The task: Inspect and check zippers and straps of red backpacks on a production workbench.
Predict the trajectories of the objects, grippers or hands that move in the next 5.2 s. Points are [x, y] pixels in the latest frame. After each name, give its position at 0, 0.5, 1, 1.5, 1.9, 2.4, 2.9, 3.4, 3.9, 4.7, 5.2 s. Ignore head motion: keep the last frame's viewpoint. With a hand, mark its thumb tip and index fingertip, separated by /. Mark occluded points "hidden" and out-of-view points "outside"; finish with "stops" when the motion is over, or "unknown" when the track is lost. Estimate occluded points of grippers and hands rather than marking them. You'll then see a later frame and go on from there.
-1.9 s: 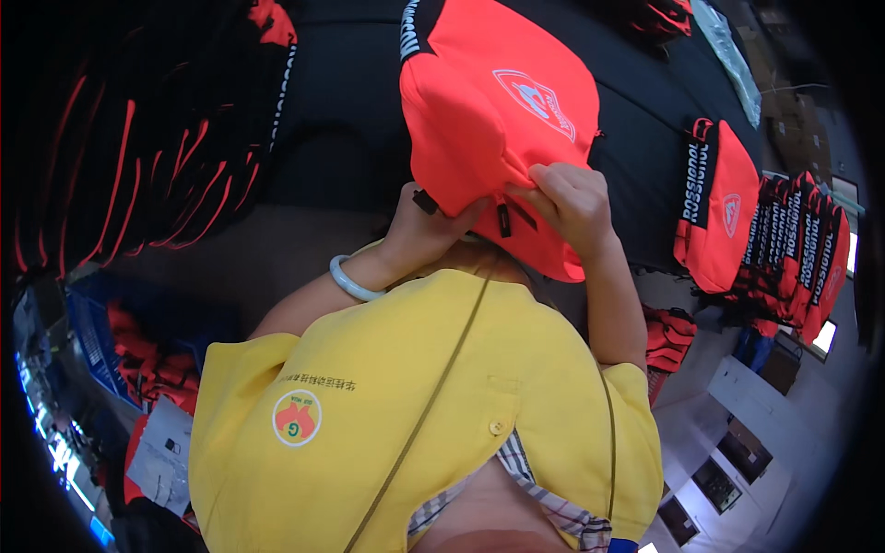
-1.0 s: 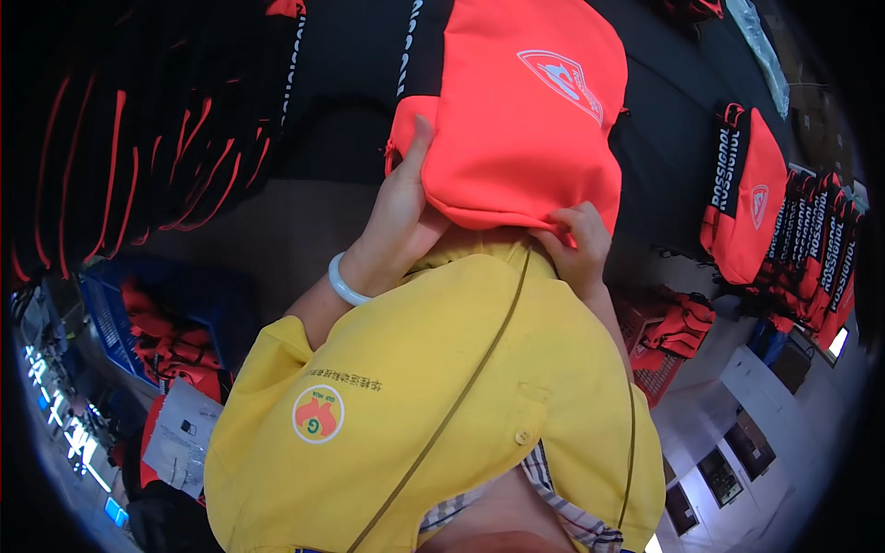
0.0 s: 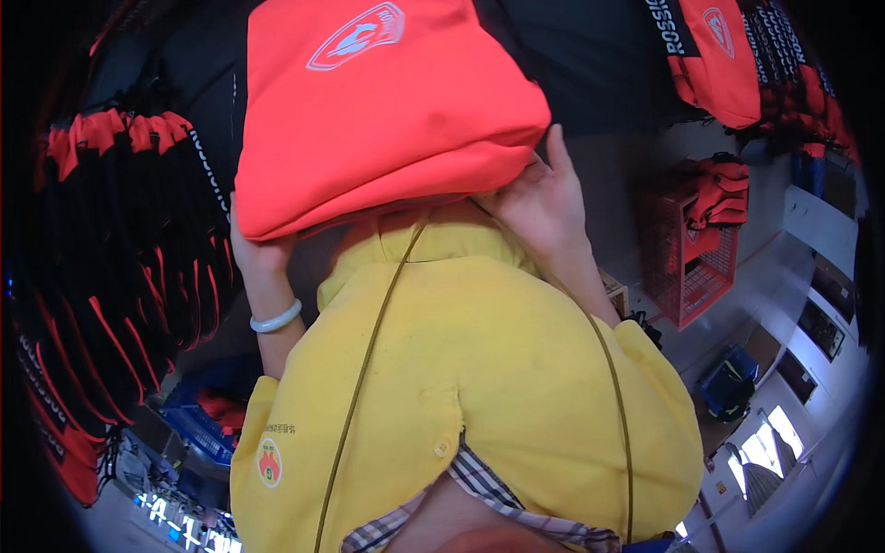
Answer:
red and black Rossignol backpack: [384, 108] [367, 110] [356, 90] [313, 81] [332, 21] outside outside outside [343, 4] [395, 19] [313, 64]
left hand: [234, 196]/[261, 171] [252, 211]/[266, 195] [229, 192]/[262, 163] [238, 220]/[226, 144] [206, 147]/[210, 126] [160, 76]/[214, 61] [179, 94]/[184, 64] [198, 86]/[216, 83] [272, 93]/[273, 101] [291, 94]/[296, 92] [188, 238]/[182, 218]
right hand: [545, 131]/[490, 126] [500, 130]/[437, 123] [558, 99]/[533, 86] [549, 97]/[514, 36] outside outside outside [274, 153]/[283, 150] [319, 152]/[336, 190] [355, 191]/[370, 221] [506, 13]/[476, 36]

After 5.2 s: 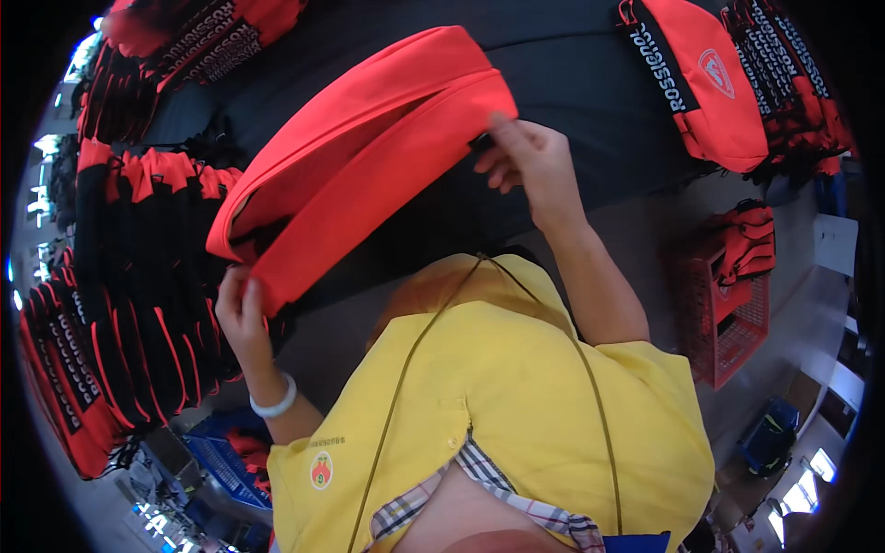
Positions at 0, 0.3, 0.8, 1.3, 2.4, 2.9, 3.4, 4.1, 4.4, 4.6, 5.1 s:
red and black Rossignol backpack: [362, 163] [354, 157] [348, 163] [344, 222] [348, 226] [349, 228] [347, 231] [339, 227] [337, 233] [340, 238] [344, 246]
small black thread snips: hidden hidden hidden hidden hidden hidden hidden hidden [562, 206] [453, 236] [410, 256]
left hand: [259, 282]/[255, 267] [409, 185]/[388, 172] [372, 185]/[372, 155] [385, 298]/[369, 277] [357, 265]/[356, 246] [369, 277]/[360, 260] [346, 268]/[342, 251] [332, 257]/[334, 238] [344, 259]/[342, 243] [349, 266]/[345, 252] [356, 276]/[350, 261]
right hand: [499, 118]/[482, 137] [417, 190]/[413, 195] [406, 244]/[419, 257] [434, 219]/[429, 228] [401, 243]/[395, 232] [460, 203]/[466, 215] [463, 263]/[470, 266] [575, 281]/[574, 281] [568, 207]/[553, 199] [454, 242]/[448, 232] [410, 270]/[416, 247]

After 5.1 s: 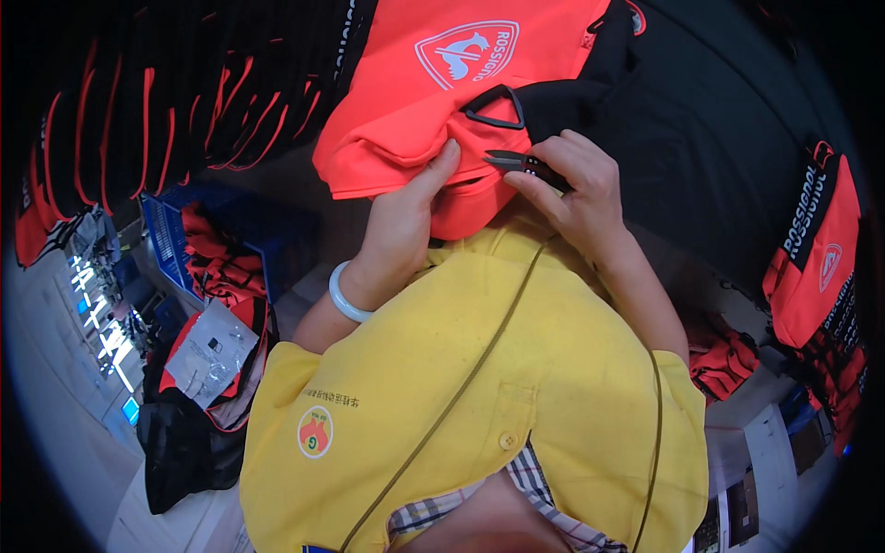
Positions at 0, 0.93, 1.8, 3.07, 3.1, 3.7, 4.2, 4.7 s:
red and black Rossignol backpack: [456, 97] [462, 99] [494, 115] [577, 43] [585, 34] outside [441, 19] [423, 42]
small black thread snips: [523, 165] [597, 182] hidden hidden hidden hidden hidden hidden
left hand: [449, 144]/[447, 117] [478, 177]/[473, 153] [477, 122]/[463, 81] [615, 87]/[610, 76] [606, 84]/[602, 73] [479, 23]/[457, 50] [472, 57]/[447, 71] [415, 77]/[382, 102]
right hand: [511, 180]/[537, 161] [612, 187]/[620, 176] [639, 192]/[620, 198] [609, 93]/[617, 66] [602, 90]/[606, 63] [543, 128]/[523, 111] [507, 169]/[474, 153] [532, 8]/outside

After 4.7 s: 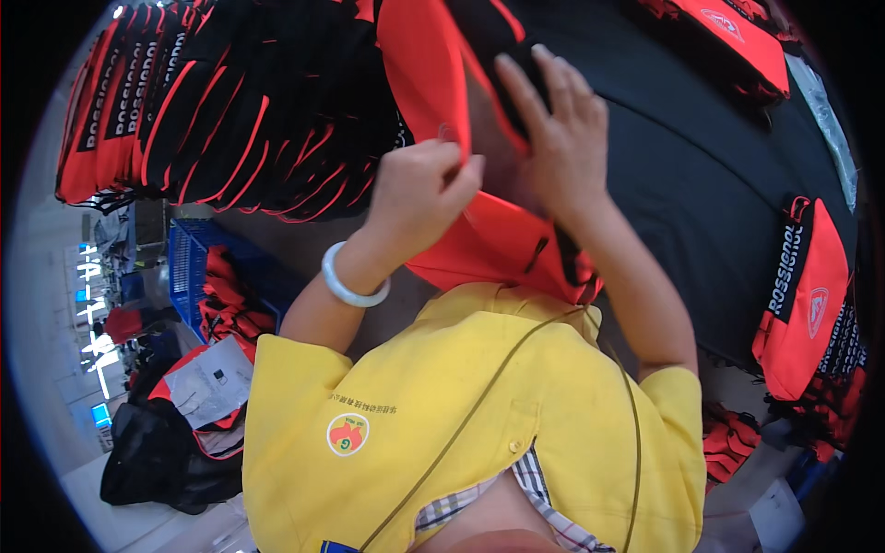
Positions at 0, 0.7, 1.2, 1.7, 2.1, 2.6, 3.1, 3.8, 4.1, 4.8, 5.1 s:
red and black Rossignol backpack: [477, 145] [403, 163] [437, 173] [468, 178] [485, 182] [488, 169] [580, 140] [560, 181] [546, 178] [626, 176] [615, 175]
left hand: [470, 169]/[445, 182] [379, 202]/[398, 170] [366, 161]/[377, 153] [397, 190]/[416, 173] [407, 231]/[439, 216] [395, 68]/[423, 70] [601, 37]/[546, 50] [522, 135]/[490, 154] [510, 145]/[477, 163] [475, 6]/[537, 49] [525, 105]/[541, 147]
right hand: [546, 126]/[524, 61] [477, 241]/[445, 203] [508, 243]/[506, 208] [565, 271]/[567, 252] [492, 213]/[492, 204] [632, 204]/[614, 211] [703, 150]/[694, 128] [629, 204]/[603, 214] [630, 202]/[601, 203] [834, 182]/[813, 204] [819, 141]/[799, 171]

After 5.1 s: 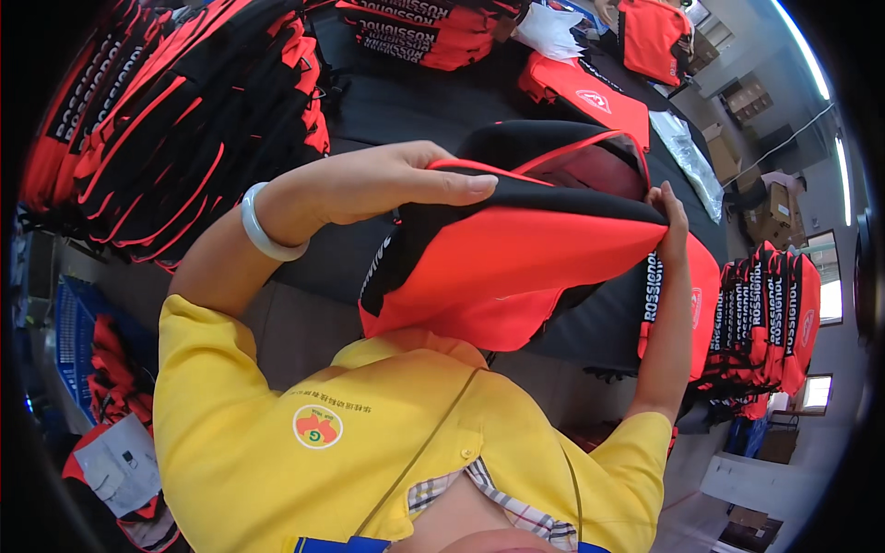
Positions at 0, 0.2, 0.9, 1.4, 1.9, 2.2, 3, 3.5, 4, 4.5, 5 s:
red and black Rossignol backpack: [512, 235] [509, 232] [480, 214] [459, 240] [473, 256] [508, 258] [503, 270] [502, 275] [504, 269] [509, 269] [492, 275]
left hand: [479, 185]/[475, 214] [481, 184]/[497, 216] [396, 155]/[427, 139] [396, 204]/[391, 175] [415, 219]/[424, 175] [426, 245]/[451, 208] [423, 272]/[434, 242] [419, 276]/[430, 249] [430, 286]/[438, 266] [439, 285]/[446, 266] [463, 239]/[455, 206]
right hand: [669, 182]/[653, 208] [658, 170]/[642, 195] [569, 183]/[559, 174] [476, 334]/[468, 313] [465, 331]/[462, 319] [470, 256]/[492, 230] [457, 282]/[470, 272] [443, 296]/[458, 265] [450, 294]/[459, 287] [471, 302]/[486, 304] [544, 221]/[556, 200]

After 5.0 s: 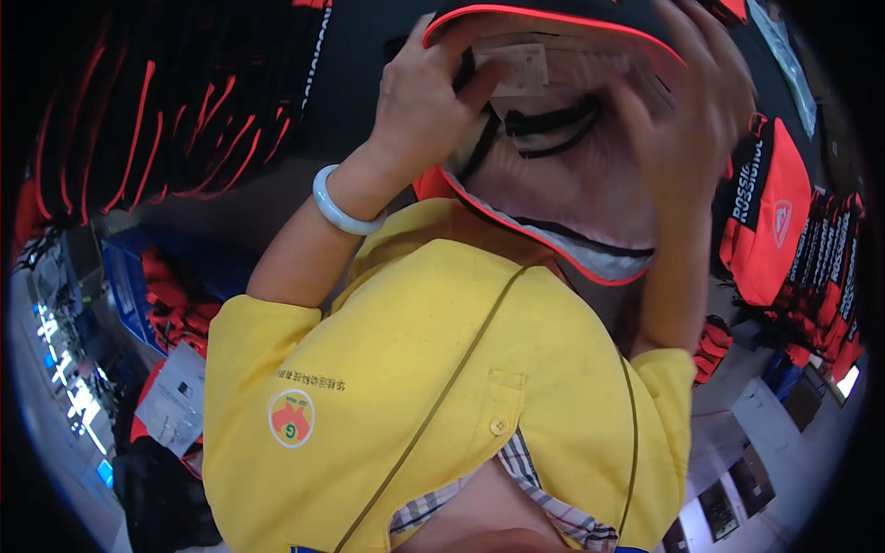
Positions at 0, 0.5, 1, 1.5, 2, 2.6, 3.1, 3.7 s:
red and black Rossignol backpack: [560, 131] [593, 133] [659, 4] [686, 60] [623, 132] [668, 40] [621, 28] [609, 56]
left hand: [511, 77]/[493, 29] outside unknown
right hand: [642, 59]/[661, 31] [690, 15]/[678, 14] unknown

